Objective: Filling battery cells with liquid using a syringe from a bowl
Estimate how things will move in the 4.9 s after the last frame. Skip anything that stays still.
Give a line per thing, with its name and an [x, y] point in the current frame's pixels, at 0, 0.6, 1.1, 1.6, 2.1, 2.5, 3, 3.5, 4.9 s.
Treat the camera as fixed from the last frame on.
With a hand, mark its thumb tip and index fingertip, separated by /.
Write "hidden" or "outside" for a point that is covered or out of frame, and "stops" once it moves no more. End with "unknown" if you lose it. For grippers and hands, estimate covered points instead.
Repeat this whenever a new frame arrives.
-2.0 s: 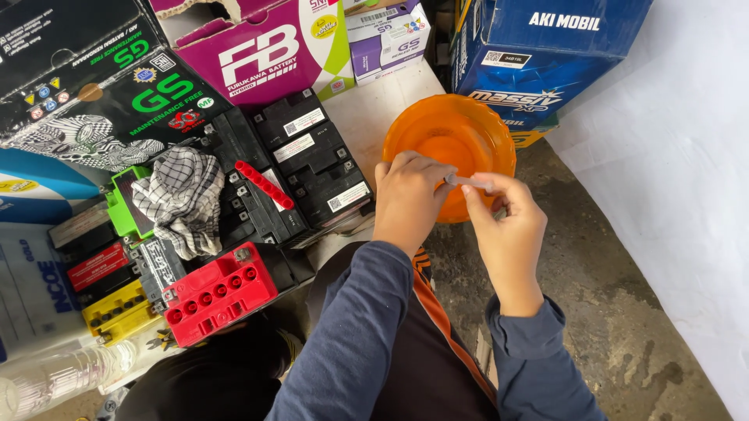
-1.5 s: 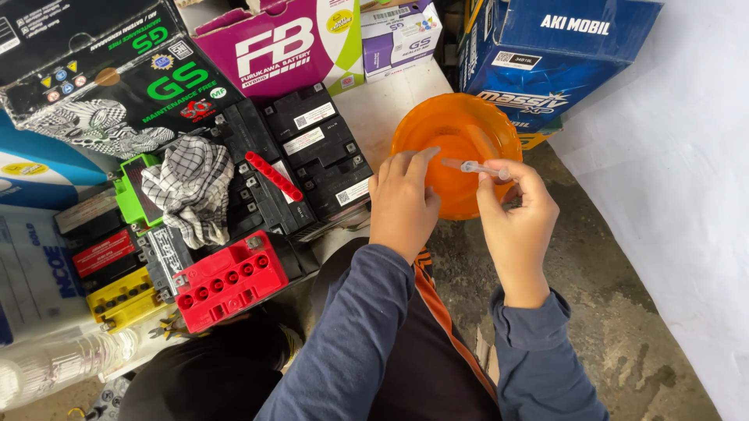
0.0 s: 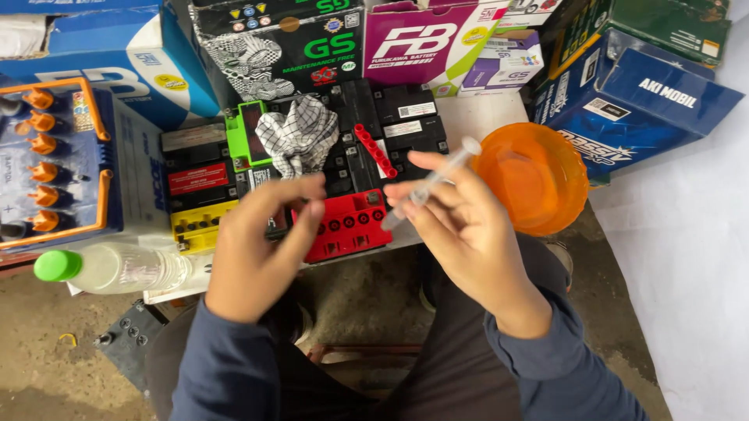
clear plastic syringe: [431, 182] [352, 178] [367, 182] [366, 187] [357, 197] [355, 204] [345, 206] [354, 201] [399, 181]
small battery with red top and open cells: [343, 226] [343, 226] [343, 226] [343, 226] [343, 226] [343, 226] [343, 226] [344, 224] [336, 207]
left hand: [315, 207]/[322, 192] [320, 171]/[330, 158] [322, 171]/[331, 160] [325, 173]/[335, 162] [325, 173]/[335, 163] [326, 175]/[334, 163] [324, 176]/[333, 164] [325, 275]/[317, 191] [314, 249]/[318, 173]
right hand: [411, 209]/[411, 162] [337, 204]/[333, 165] [353, 203]/[351, 173] [353, 208]/[349, 182] [343, 215]/[336, 202] [345, 222]/[348, 162] [354, 223]/[348, 181] [359, 219]/[364, 169] [395, 197]/[456, 138]

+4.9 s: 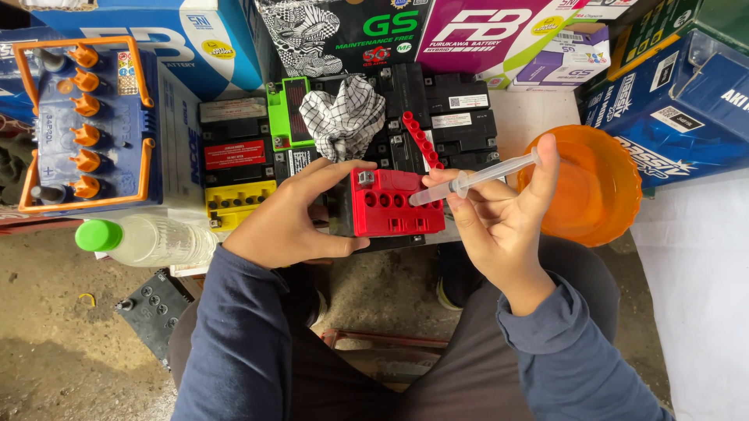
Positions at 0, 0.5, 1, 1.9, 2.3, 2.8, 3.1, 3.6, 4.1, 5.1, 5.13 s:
clear plastic syringe: [466, 182] [470, 178] [475, 174] [478, 171] [475, 174] [475, 175] [475, 176] [474, 177] [472, 178] stops
left hand: [364, 244]/[375, 165] [366, 238]/[369, 163] [384, 242]/[358, 163] [409, 238]/[391, 158] [408, 248]/[378, 147] stops
right hand: [456, 198]/[543, 143] [460, 191]/[544, 140] [467, 185]/[549, 132] [468, 182]/[554, 129] [463, 188]/[551, 132] [464, 190]/[548, 135] [465, 188]/[547, 136] [465, 189]/[546, 137] [465, 191]/[534, 141] [463, 194]/[521, 148] [463, 193]/[520, 148]

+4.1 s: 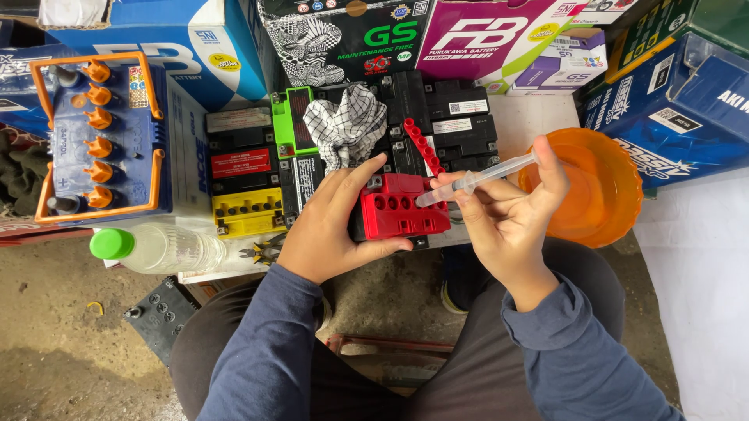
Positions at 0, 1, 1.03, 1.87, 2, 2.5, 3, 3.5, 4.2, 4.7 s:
right hand: [464, 195]/[530, 145] [463, 198]/[517, 152] [463, 197]/[517, 152] [462, 196]/[513, 153] [462, 198]/[512, 154] [463, 198]/[510, 157] [463, 198]/[506, 159] [463, 200]/[504, 162] [462, 199]/[500, 164] [461, 201]/[498, 167]

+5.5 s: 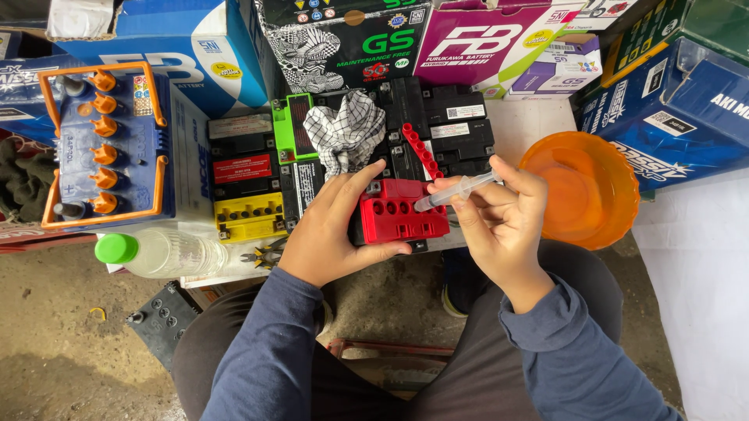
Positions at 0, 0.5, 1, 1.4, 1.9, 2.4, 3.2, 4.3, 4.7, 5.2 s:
right hand: [458, 204]/[491, 171] [459, 203]/[489, 171] [458, 204]/[488, 173] [459, 204]/[486, 174] [459, 203]/[483, 176] [457, 203]/[483, 174] [457, 204]/[479, 176] [457, 202]/[476, 179] [457, 201]/[473, 178] [456, 204]/[467, 178]

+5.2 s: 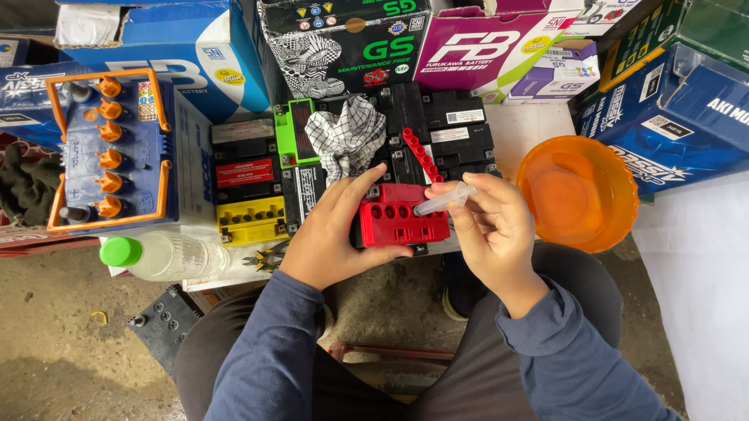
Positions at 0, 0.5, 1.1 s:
clear plastic syringe: [444, 200] [442, 206] [460, 202]
left hand: [409, 256]/[382, 168] [409, 259]/[386, 191] [404, 260]/[380, 193]

